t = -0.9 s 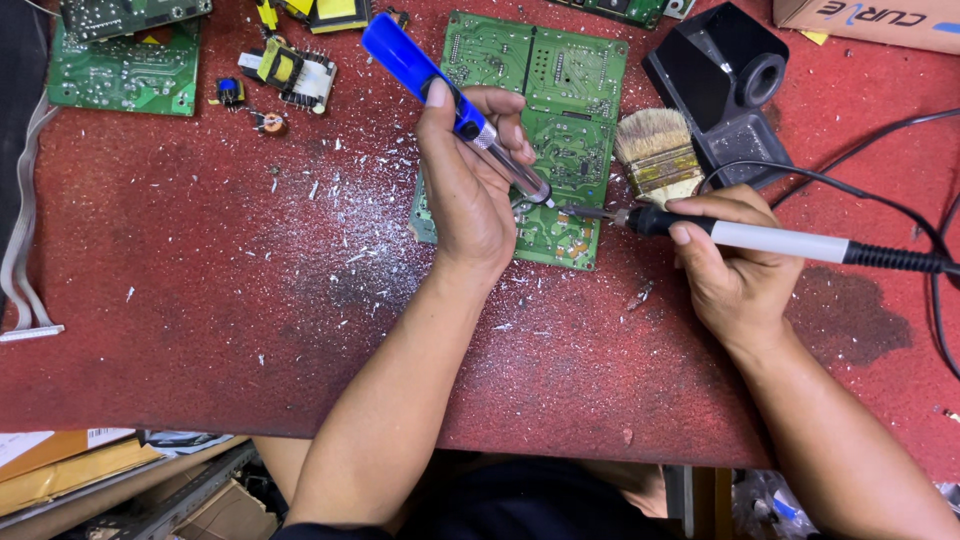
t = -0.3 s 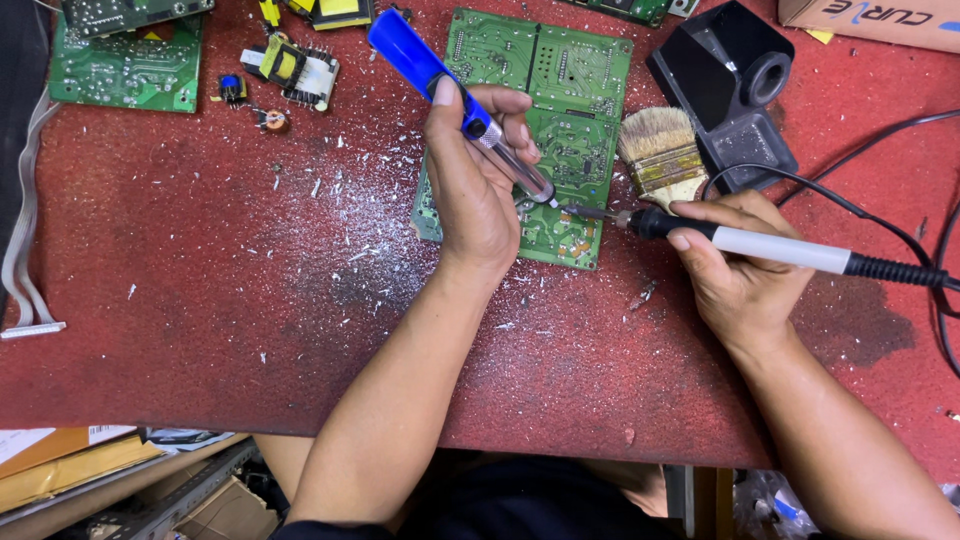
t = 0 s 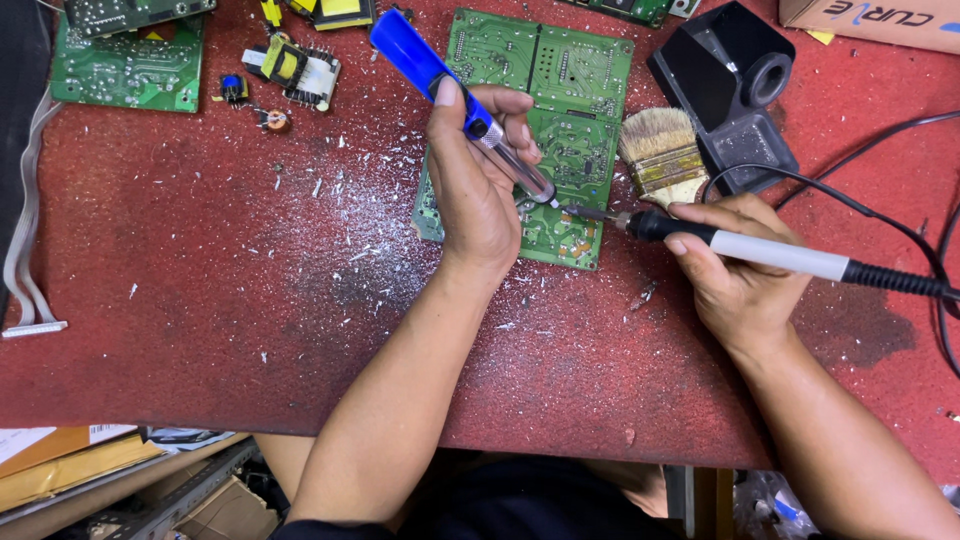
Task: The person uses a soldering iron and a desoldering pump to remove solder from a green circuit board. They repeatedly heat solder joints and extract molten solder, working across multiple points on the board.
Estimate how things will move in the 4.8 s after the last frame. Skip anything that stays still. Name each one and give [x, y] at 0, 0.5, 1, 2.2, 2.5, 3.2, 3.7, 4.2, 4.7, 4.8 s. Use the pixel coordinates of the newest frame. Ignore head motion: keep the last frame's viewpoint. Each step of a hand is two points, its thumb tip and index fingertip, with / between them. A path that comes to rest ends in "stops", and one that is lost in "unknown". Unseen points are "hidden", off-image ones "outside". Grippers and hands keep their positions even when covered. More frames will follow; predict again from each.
blue and silver desoldering pump: [470, 116] [472, 116] [474, 116] [471, 115] [461, 95] [483, 102] [527, 118] [340, 77] [304, 106] [330, 105]
gray and black soldering iron: [742, 246] [743, 247] [742, 243] [746, 237] [748, 232] [757, 215] [793, 192] [768, 206] [760, 207] [758, 208]
left hand: [441, 91]/[521, 102] [449, 92]/[524, 104] [449, 95]/[525, 106] [444, 96]/[519, 99] [490, 90]/[508, 76] [509, 93]/[527, 76] [571, 142]/[580, 98] [298, 78]/[391, 146] [238, 80]/[240, 20] [263, 77]/[311, 22]
right hand: [673, 233]/[683, 207] [674, 233]/[684, 204] [674, 230]/[683, 205] [680, 222]/[685, 203] [680, 219]/[686, 201] [698, 197]/[693, 192] [769, 168]/[751, 164] [717, 186]/[702, 183] [709, 190]/[694, 186] [707, 192]/[692, 186]

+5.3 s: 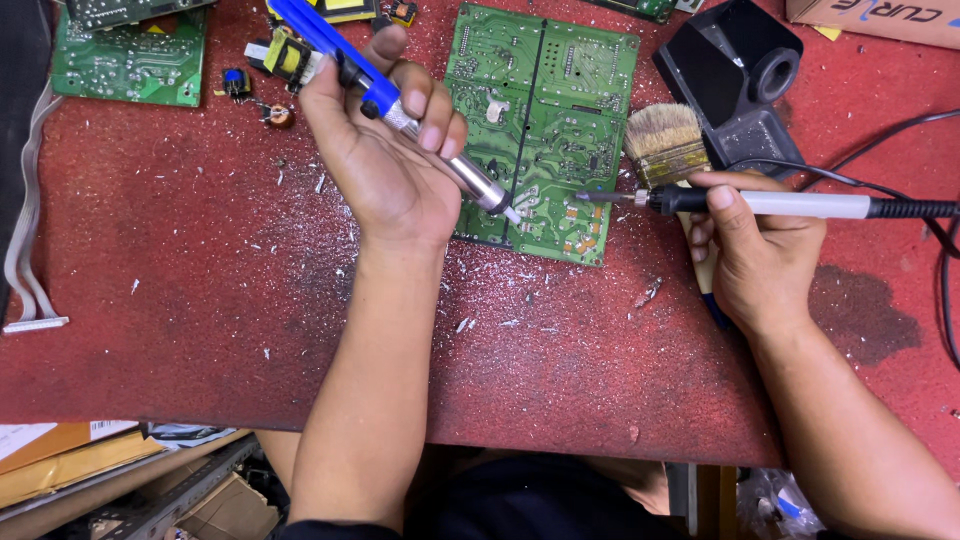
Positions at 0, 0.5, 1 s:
blue and silver desoldering pump: [381, 94] [441, 106] [466, 111]
left hand: [325, 61]/[401, 41] [405, 78]/[467, 67] [451, 83]/[494, 73]
right hand: [717, 186]/[700, 179] [714, 188]/[695, 181] [696, 203]/[691, 193]

